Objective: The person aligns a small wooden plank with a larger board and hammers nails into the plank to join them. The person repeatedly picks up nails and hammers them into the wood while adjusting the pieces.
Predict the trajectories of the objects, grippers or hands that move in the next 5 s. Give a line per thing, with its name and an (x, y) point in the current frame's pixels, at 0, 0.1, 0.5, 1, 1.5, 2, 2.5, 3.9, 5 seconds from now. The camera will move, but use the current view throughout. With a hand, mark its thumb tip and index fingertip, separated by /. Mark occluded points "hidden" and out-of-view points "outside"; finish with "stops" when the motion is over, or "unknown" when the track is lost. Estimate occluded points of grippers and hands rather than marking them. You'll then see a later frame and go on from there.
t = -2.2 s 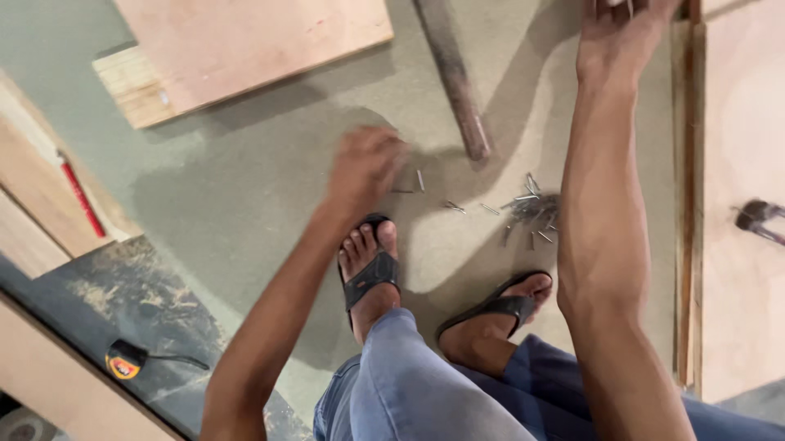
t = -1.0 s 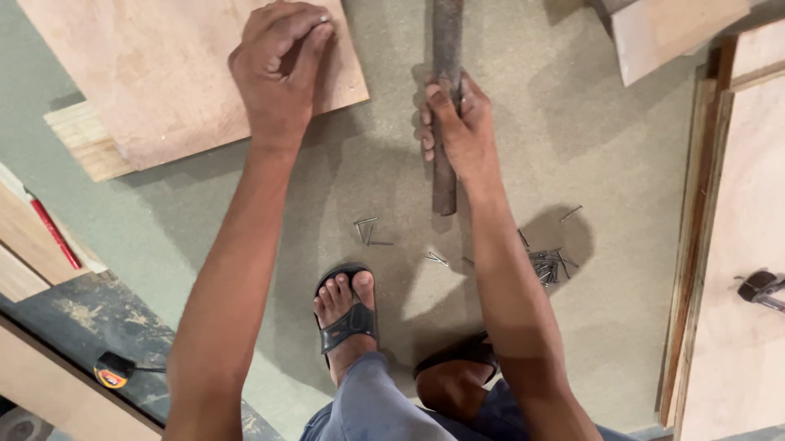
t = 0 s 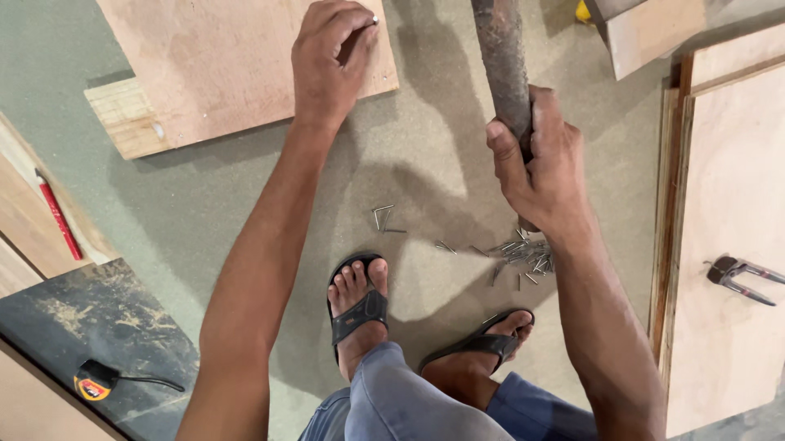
ball-peen hammer: (503, 55) (503, 55) (455, 80) (457, 83) (471, 84) (466, 80) (659, 87) (472, 93) (480, 96)
small steel nail: (374, 21) (375, 18) (379, 26) (381, 28) (385, 35) (383, 28) (391, 30) stops
left hand: (375, 29)/(370, 20) (376, 28)/(371, 19) (381, 30)/(374, 21) (382, 33)/(376, 26) (385, 32)/(378, 28) (382, 31)/(376, 28) (372, 112)/(373, 73) (357, 113)/(368, 74) (368, 110)/(375, 74)
right hand: (490, 122)/(509, 109) (490, 122)/(512, 104) (470, 128)/(490, 103) (469, 140)/(490, 123) (475, 139)/(496, 126) (468, 136)/(487, 123) (527, 154)/(541, 137) (457, 139)/(481, 121) (459, 158)/(478, 142)

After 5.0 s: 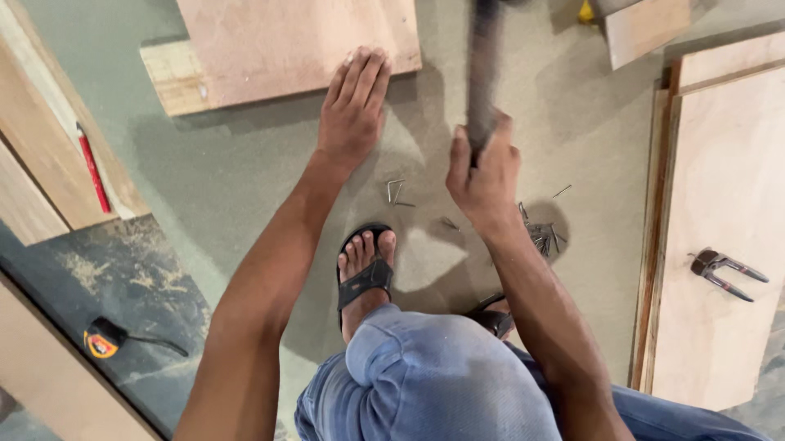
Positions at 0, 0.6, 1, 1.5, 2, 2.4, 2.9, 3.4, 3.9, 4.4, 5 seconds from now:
ball-peen hammer: (481, 80) (437, 99) (462, 83) (463, 83) (437, 50) (351, 53) (341, 58) (282, 79) (283, 78) (325, 58) (277, 105)
small steel nail: (395, 181) (395, 181) (395, 181) (380, 163) (364, 143) (193, 52) (199, 49) (206, 47) (223, 56) (240, 62) (240, 62)
left hand: (378, 95)/(387, 63) (375, 95)/(387, 65) (374, 94)/(383, 65) (401, 188)/(399, 178) (365, 145)/(363, 129) (204, 61)/(196, 51) (202, 54)/(197, 49) (208, 57)/(199, 49) (218, 62)/(210, 55) (227, 129)/(217, 94) (231, 146)/(226, 97)
right hand: (460, 135)/(477, 121) (441, 131)/(456, 117) (448, 107)/(456, 107) (444, 100)/(452, 106) (417, 90)/(423, 88) (343, 101)/(352, 99) (334, 106)/(347, 105) (305, 125)/(317, 110) (299, 141)/(313, 112) (304, 148)/(320, 120) (309, 141)/(321, 123)

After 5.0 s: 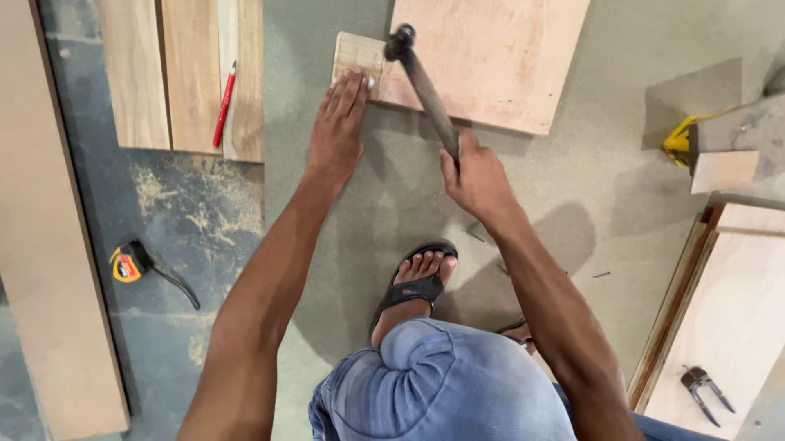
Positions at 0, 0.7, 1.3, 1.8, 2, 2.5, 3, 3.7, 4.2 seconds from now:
ball-peen hammer: (433, 108) (557, 126) (442, 112) (445, 87) (536, 147) (444, 118) (429, 112) (488, 112) (613, 155)
left hand: (343, 124)/(364, 83) (344, 121)/(364, 80) (347, 123)/(366, 81) (346, 124)/(364, 83) (346, 122)/(366, 84) (346, 119)/(364, 83) (345, 120)/(364, 82) (353, 126)/(356, 88) (480, 217)/(488, 209)
right hand: (445, 146)/(459, 137) (469, 161)/(482, 148) (448, 158)/(463, 152) (450, 148)/(465, 142) (454, 162)/(465, 157) (441, 157)/(459, 145) (435, 151)/(453, 142) (489, 132)/(489, 146) (605, 155)/(591, 171)

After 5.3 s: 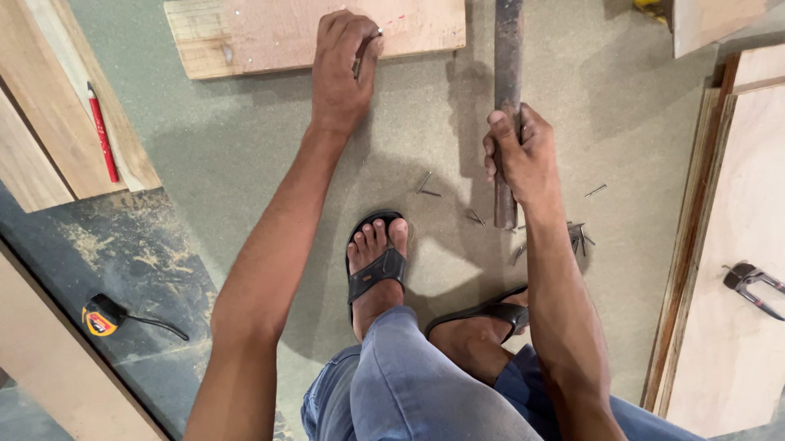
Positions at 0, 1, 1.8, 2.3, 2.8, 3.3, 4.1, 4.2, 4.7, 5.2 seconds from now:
ball-peen hammer: (508, 80) (492, 92) (447, 92) (453, 84) (458, 71) (575, 112) (578, 109) (539, 134) (439, 107) (451, 83)
small steel nail: (379, 32) (378, 38) (371, 47) (379, 32) (379, 32) hidden hidden hidden hidden hidden
left hand: (379, 40)/(376, 33) (380, 46)/(375, 40) (375, 50)/(371, 41) (360, 105)/(361, 75) (360, 106)/(357, 93) (360, 106)/(359, 87) (362, 104)/(360, 81) (359, 104)/(359, 81) (358, 107)/(355, 83) (364, 106)/(360, 88)
right hand: (493, 110)/(492, 127) (484, 155)/(506, 136) (461, 143)/(480, 135) (463, 144)/(483, 129) (470, 140)/(489, 126) (497, 153)/(504, 140) (487, 147)/(500, 140) (477, 146)/(488, 141) (454, 142)/(464, 134) (452, 144)/(468, 124)

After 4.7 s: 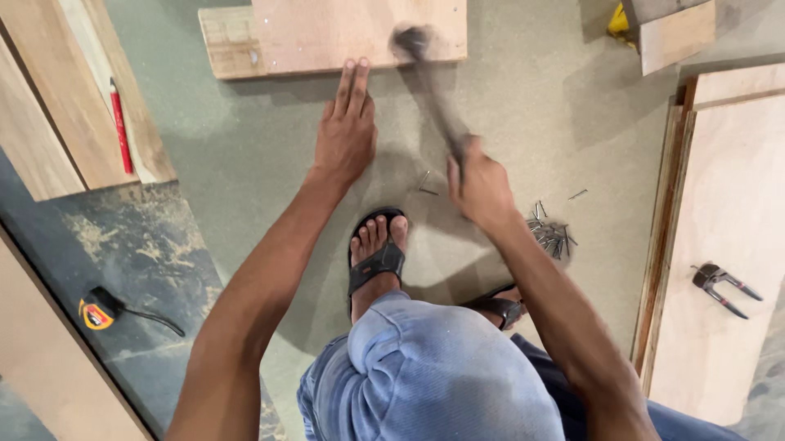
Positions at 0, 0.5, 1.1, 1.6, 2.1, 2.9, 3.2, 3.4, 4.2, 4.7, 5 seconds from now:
ball-peen hammer: (442, 116) (453, 95) (538, 112) (463, 118) (426, 114) (452, 87) (456, 75) (455, 72) (454, 79) (440, 79) (418, 90)
small steel nail: (424, 178) (424, 178) (424, 178) (424, 178) (424, 178) (424, 178) (398, 134) (379, 103) (327, 34) (329, 43) (331, 44)
left hand: (365, 117)/(363, 95) (371, 116)/(367, 99) (368, 115)/(368, 95) (365, 115)/(370, 91) (360, 115)/(365, 89) (400, 159)/(418, 146) (407, 171)/(411, 167) (391, 113)/(390, 105) (341, 45)/(337, 38) (343, 52)/(338, 42) (344, 56)/(340, 48)
right hand: (455, 149)/(463, 142) (452, 151)/(468, 133) (465, 153)/(481, 141) (454, 152)/(472, 140) (438, 152)/(456, 132) (452, 124)/(463, 118) (455, 111)/(464, 106) (453, 113)/(459, 111) (447, 117)/(455, 119) (443, 122)/(454, 110) (430, 144)/(446, 118)

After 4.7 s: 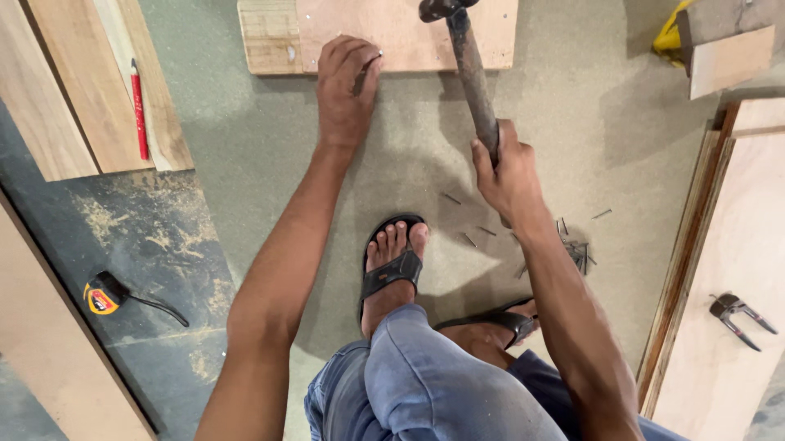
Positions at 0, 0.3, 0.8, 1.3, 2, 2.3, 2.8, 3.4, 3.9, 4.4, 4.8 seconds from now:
ball-peen hammer: (477, 96) (458, 106) (433, 119) (446, 113) (555, 83) (547, 78) (547, 74) (530, 67) (511, 64) (522, 56) (494, 76)
small steel nail: (379, 55) (378, 56) (377, 58) (375, 61) (397, 50) stops
small steel nail: (450, 198) (450, 198) (450, 198) (450, 198) (451, 106) (452, 51) outside outside (444, 4) outside (445, 16)
left hand: (379, 60)/(376, 50) (379, 64)/(376, 55) (380, 66)/(374, 60) (375, 67)/(372, 60) (458, 198)/(463, 186) (450, 67)/(458, 51) outside (443, 3)/outside (440, 10)/(438, 0) (439, 8)/outside outside
right hand: (476, 138)/(489, 127) (466, 161)/(484, 137) (458, 169)/(471, 155) (456, 160)/(471, 142) (533, 107)/(541, 110) (525, 110)/(529, 113) (523, 114)/(525, 116) (515, 114)/(526, 113) (517, 120)/(536, 111) (520, 120)/(536, 111) (502, 128)/(522, 113)

